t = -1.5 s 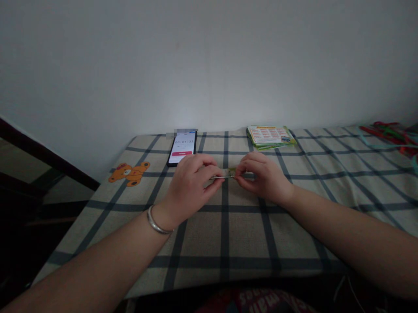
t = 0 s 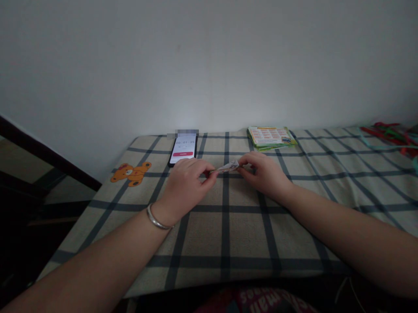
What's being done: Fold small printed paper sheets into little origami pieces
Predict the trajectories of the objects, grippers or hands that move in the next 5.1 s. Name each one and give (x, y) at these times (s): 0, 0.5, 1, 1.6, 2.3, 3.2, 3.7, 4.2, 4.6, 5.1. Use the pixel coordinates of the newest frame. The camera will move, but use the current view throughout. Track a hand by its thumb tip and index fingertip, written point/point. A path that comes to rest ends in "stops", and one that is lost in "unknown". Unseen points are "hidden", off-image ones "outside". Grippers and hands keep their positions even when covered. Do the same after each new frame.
small folded printed paper piece: (228, 167) (229, 172) (231, 184) (230, 192) (228, 174) (228, 176) (227, 172) (226, 173) (226, 174) (227, 177)
left hand: (215, 172)/(212, 176) (219, 182)/(224, 178) (224, 185)/(238, 174) (226, 185)/(229, 184) (214, 172)/(215, 175) (222, 179)/(220, 174) (222, 176)/(219, 177) (222, 177)/(223, 177) (222, 178)/(221, 181) (224, 181)/(224, 182)
right hand: (239, 169)/(238, 169) (240, 167)/(235, 167) (238, 172)/(230, 174) (231, 177)/(226, 178) (241, 177)/(233, 171) (236, 176)/(237, 174) (239, 173)/(241, 172) (237, 175)/(234, 173) (235, 178)/(233, 176) (235, 177)/(235, 178)

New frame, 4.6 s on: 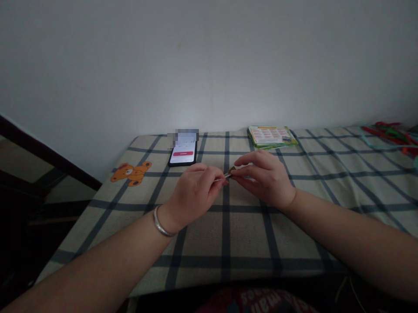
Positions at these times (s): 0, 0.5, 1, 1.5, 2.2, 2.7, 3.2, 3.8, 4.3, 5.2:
left hand: (223, 179)/(222, 181) (224, 181)/(224, 182) (224, 181)/(223, 181) (225, 180)/(226, 178) (226, 182)/(228, 180) (225, 182)/(226, 182) (226, 182)/(228, 182) (225, 180)/(225, 181) (226, 180)/(224, 179) (216, 173)/(214, 170)
right hand: (236, 178)/(234, 177) (236, 178)/(236, 178) (235, 177)/(237, 175) (235, 177)/(235, 177) (234, 179)/(233, 180) (233, 180)/(236, 180) (232, 179)/(234, 180) (232, 179)/(238, 180) (232, 179)/(233, 176) (241, 171)/(243, 172)

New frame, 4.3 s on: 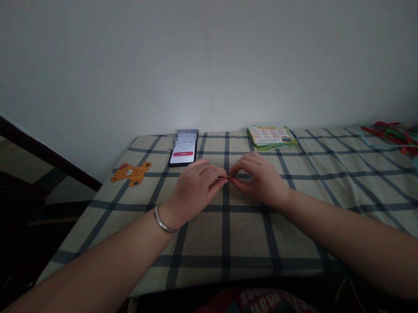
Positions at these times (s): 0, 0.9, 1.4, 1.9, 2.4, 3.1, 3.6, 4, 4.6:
small folded printed paper piece: (227, 177) (223, 168) (223, 173) (221, 175) (220, 178) (219, 182) stops
left hand: (226, 179)/(224, 179) (216, 173)/(214, 170) (220, 178)/(215, 180) (222, 177)/(222, 179) (224, 179)/(225, 180) (225, 181)/(224, 183) stops
right hand: (232, 178)/(233, 175) (240, 170)/(243, 172) (240, 172)/(241, 173) (236, 177)/(234, 176) (236, 179)/(233, 179) (233, 182)/(233, 181) stops

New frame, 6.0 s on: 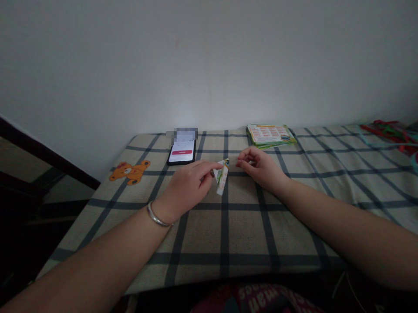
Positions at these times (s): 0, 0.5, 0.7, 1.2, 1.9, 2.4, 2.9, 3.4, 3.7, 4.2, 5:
left hand: (209, 172)/(222, 168) (215, 174)/(219, 173) (216, 173)/(217, 174) (214, 171)/(214, 173) (221, 177)/(221, 177) (221, 176)/(221, 177) (222, 177)/(220, 178) (223, 177)/(222, 178) (224, 177)/(224, 179) (221, 177)/(222, 182) (217, 170)/(223, 167)
right hand: (237, 163)/(239, 162) (235, 172)/(234, 172) (235, 171)/(233, 173) (232, 180)/(232, 177) (232, 178)/(235, 178) (232, 178)/(232, 177) (230, 176)/(231, 178) (234, 179)/(231, 179) (233, 179)/(232, 180) (234, 182)/(232, 181) (235, 170)/(236, 171)

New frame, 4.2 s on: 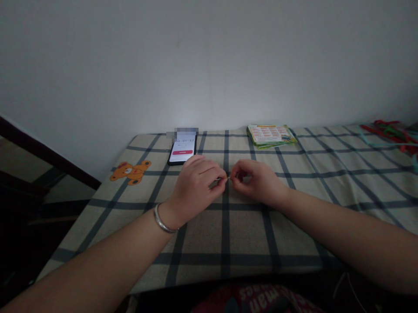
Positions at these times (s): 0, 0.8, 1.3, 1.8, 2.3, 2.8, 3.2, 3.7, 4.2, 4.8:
left hand: (223, 177)/(223, 183) (219, 171)/(225, 168) (213, 167)/(216, 164) (217, 170)/(221, 166) (224, 177)/(228, 168) (229, 185)/(228, 164) (228, 185)/(230, 165) (227, 182)/(230, 165) (228, 186)/(230, 165) (222, 182)/(231, 171)
right hand: (235, 182)/(233, 181) (237, 171)/(238, 171) (237, 165)/(239, 166) (232, 171)/(236, 172) (231, 172)/(232, 172) (228, 176)/(230, 173) (229, 178)/(231, 173) (232, 176)/(232, 172) (232, 179)/(233, 173) (234, 178)/(236, 178)

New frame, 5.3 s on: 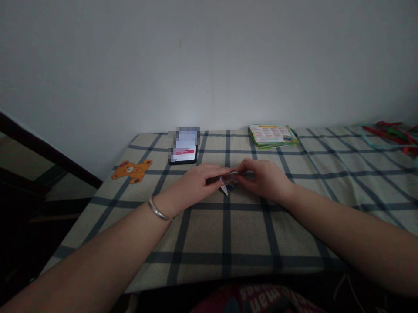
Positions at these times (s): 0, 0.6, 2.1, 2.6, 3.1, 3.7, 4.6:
left hand: (223, 182)/(236, 172) (221, 187)/(229, 182) (216, 178)/(219, 179) (217, 181)/(216, 184) (215, 182)/(213, 184) (210, 185)/(214, 185) (215, 189)/(218, 186)
right hand: (237, 178)/(237, 175) (237, 187)/(234, 190) (236, 181)/(234, 182) unknown

